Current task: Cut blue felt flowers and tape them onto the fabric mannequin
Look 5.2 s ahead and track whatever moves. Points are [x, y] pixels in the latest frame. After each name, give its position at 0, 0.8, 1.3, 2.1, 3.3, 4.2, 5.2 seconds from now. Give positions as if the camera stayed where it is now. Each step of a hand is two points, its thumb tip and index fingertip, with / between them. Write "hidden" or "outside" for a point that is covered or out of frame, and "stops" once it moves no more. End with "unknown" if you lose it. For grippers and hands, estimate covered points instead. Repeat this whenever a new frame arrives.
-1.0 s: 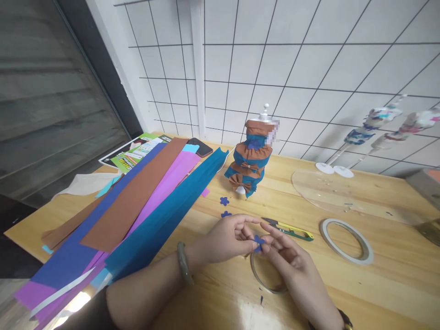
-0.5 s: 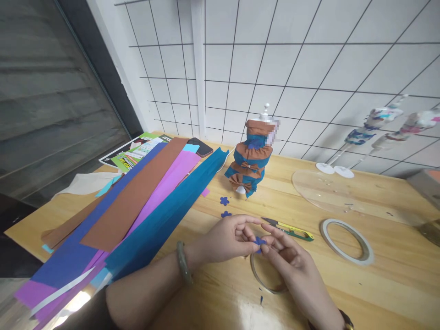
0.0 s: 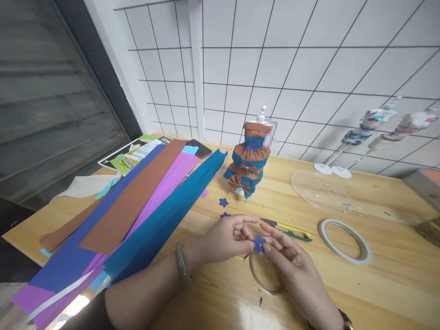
blue felt flower: [259, 244] [261, 243] [260, 236] [261, 243] [263, 240] [269, 130] [268, 131]
left hand: [260, 249]/[262, 224] [251, 238]/[262, 240] [257, 236]/[255, 238] [261, 244]/[259, 237] [249, 132]/[234, 118] [255, 127]/[248, 113] [256, 127]/[251, 114]
right hand: [264, 242]/[262, 221] [269, 238]/[263, 224] [268, 242]/[263, 226] [265, 243]/[263, 241] [267, 238]/[264, 237] [274, 126]/[273, 126] [267, 127]/[271, 125]

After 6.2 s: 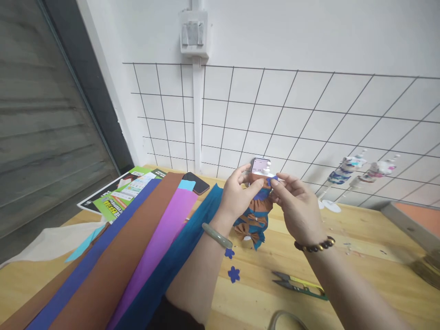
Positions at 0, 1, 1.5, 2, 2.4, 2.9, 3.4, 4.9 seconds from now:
thin, nearly used-up tape roll: [288, 322] [288, 322] outside [284, 326] [301, 324] outside outside outside
left hand: [263, 180]/[252, 164] [231, 166]/[225, 155] [324, 313]/[314, 295] outside outside outside outside outside
right hand: [275, 181]/[276, 175] [358, 311]/[347, 299] outside outside [316, 314]/[306, 309] outside outside outside

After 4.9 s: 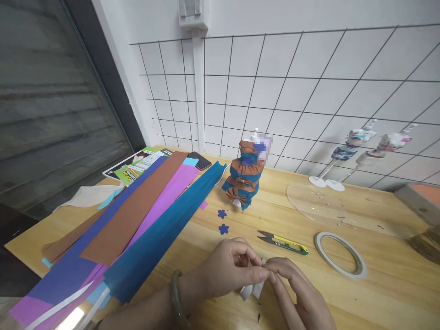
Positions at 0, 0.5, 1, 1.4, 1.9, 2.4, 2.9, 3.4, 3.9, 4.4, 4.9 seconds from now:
thin, nearly used-up tape roll: [250, 284] [248, 291] [247, 298] [251, 301] [244, 297] [254, 297] [258, 297] [255, 291] [255, 291] [258, 277] [260, 278]
left hand: [271, 277]/[263, 274] [271, 283]/[265, 277] [269, 282]/[265, 282] [271, 279]/[267, 282] [265, 275]/[260, 282] [261, 261]/[260, 276] [264, 271]/[263, 270] [266, 274]/[261, 265] [266, 278]/[262, 263] [255, 272]/[264, 262] [259, 277]/[267, 267]
right hand: [272, 278]/[264, 275] [273, 275]/[265, 274] [271, 273]/[266, 276] [275, 274]/[268, 280] [272, 276]/[260, 273] [266, 283]/[257, 265] [265, 283]/[258, 255] [267, 282]/[269, 242] [264, 279]/[266, 244] [268, 279]/[265, 245] [280, 272]/[270, 244]

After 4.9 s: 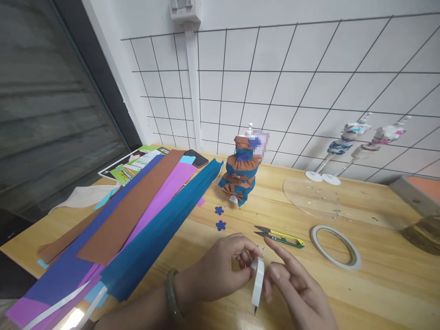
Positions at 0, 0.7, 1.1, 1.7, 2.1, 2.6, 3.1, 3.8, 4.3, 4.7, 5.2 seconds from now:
thin, nearly used-up tape roll: [256, 272] [259, 288] [247, 249] [249, 252] [249, 252] [248, 252] [248, 250] [252, 247] [256, 245] [253, 250] [255, 250]
left hand: [255, 272]/[262, 261] [258, 292]/[273, 283] [245, 260]/[260, 262] [254, 267]/[267, 266] [252, 269]/[269, 270] [250, 270]/[269, 270] [250, 266]/[260, 235] [253, 273]/[260, 245] [249, 266]/[266, 257] [253, 264]/[260, 239] [258, 265]/[259, 254]
right hand: [275, 266]/[265, 239] [286, 264]/[285, 282] [271, 264]/[269, 254] [262, 268]/[255, 246] [269, 264]/[259, 252] [270, 265]/[266, 275] [274, 265]/[270, 272] [272, 266]/[266, 257] [265, 265]/[263, 253] [260, 273]/[257, 256] [260, 271]/[256, 252]

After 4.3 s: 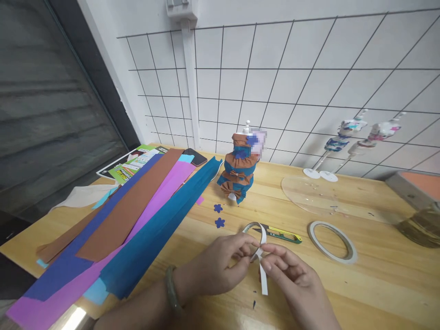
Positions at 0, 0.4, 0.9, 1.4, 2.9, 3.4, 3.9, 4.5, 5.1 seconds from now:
thin, nearly used-up tape roll: [254, 241] [251, 245] [253, 246] [251, 247] [243, 240] [246, 245] [248, 252] [250, 253] [249, 249]
yellow and green thread snips: [279, 233] [279, 233] [279, 233] [279, 233] [276, 234] [271, 256] [268, 262] [267, 266] [284, 234]
left hand: [247, 261]/[264, 252] [252, 259]/[258, 235] [256, 260]/[257, 250] [256, 247]/[255, 256] [254, 245]/[244, 235] [254, 255]/[250, 241] [257, 269]/[257, 255] [259, 270]/[259, 254] [255, 262]/[247, 219]
right hand: [263, 259]/[261, 249] [258, 268]/[255, 252] [258, 266]/[254, 248] [254, 273]/[248, 243] [284, 240]/[277, 231] [269, 262]/[259, 255] [266, 266]/[257, 262] [264, 267]/[260, 273] [284, 241]/[280, 235]

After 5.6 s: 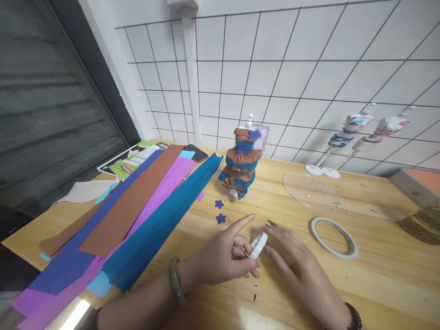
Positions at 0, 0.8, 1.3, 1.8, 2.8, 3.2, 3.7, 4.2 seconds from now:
small piece of tape: [253, 216] [257, 240] [263, 255] [259, 247] [260, 254] [264, 253] [259, 253] [262, 255]
left hand: [260, 267]/[252, 217] [255, 255]/[259, 241] [255, 266]/[268, 257] [255, 261]/[263, 251] [257, 258]/[264, 257] [251, 250]/[265, 251] [261, 253]/[264, 260] [263, 262]/[268, 264]
right hand: [270, 249]/[263, 231] [270, 256]/[267, 241] [269, 261]/[263, 254] [271, 263]/[268, 257] [273, 265]/[262, 258] [276, 268]/[264, 258] [275, 269]/[259, 254] [270, 262]/[260, 253]

